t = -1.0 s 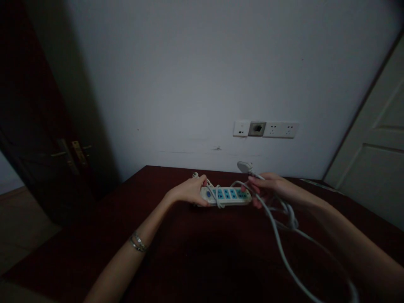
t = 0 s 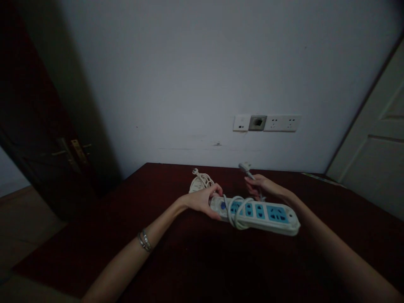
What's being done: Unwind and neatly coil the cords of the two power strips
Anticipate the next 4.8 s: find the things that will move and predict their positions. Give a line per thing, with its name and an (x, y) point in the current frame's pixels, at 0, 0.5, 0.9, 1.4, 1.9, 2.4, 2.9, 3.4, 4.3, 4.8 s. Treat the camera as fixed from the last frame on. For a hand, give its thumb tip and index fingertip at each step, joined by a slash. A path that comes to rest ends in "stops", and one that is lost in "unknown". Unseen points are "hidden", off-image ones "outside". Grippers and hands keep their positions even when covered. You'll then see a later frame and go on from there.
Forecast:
white power strip with blue sockets and cord: (254, 215) (241, 243) (237, 238) (229, 250) (229, 248) (231, 241) (232, 237) (237, 236) (238, 237) (243, 239)
left hand: (219, 223)/(220, 198) (208, 238)/(218, 215) (212, 226)/(221, 211) (225, 213)/(225, 206) (238, 274)/(220, 207) (240, 263)/(229, 206) (239, 256)/(225, 206) (222, 223)/(226, 207) (225, 223)/(227, 219) (230, 222)/(231, 218)
right hand: (244, 179)/(252, 190) (259, 164)/(263, 171) (284, 163)/(290, 164) (260, 200)/(260, 204) (251, 205)/(255, 212) (247, 268)/(251, 254) (247, 256)/(257, 244) (255, 244)/(256, 233) (258, 238)/(258, 246) (246, 225)/(244, 215)

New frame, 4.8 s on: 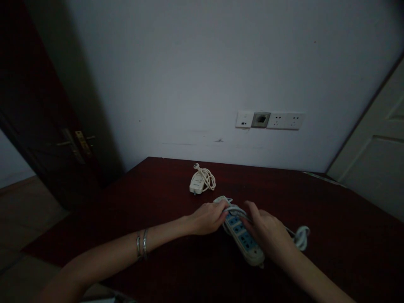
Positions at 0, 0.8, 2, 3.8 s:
white power strip with blue sockets and cord: (240, 231) (240, 229) (231, 214) (230, 215)
left hand: (228, 214)/(230, 210) (225, 220)/(228, 212) (240, 219)/(232, 204) (232, 225)/(225, 221)
right hand: (244, 218)/(242, 208) (236, 210)/(232, 196) (219, 168)/(227, 165) (300, 123)/(309, 125)

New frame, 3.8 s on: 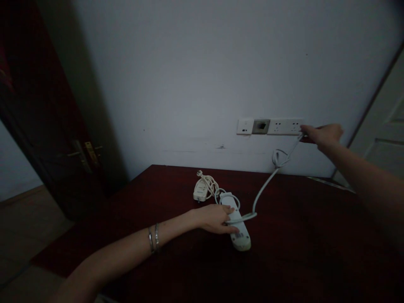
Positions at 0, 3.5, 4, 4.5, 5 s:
white power strip with blue sockets and cord: (235, 222) (256, 240) (221, 170) (225, 160) (225, 163)
right hand: (300, 129)/(309, 131) (320, 93)/(327, 92) unknown

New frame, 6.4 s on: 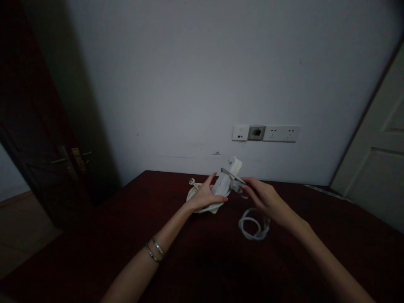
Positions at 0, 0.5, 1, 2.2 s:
left hand: (227, 201)/(216, 174) (232, 203)/(225, 180) (228, 195)/(224, 181) (210, 186)/(225, 184)
right hand: (243, 188)/(237, 184) (256, 179)/(253, 174) (246, 196)/(236, 188) (246, 188)/(244, 186)

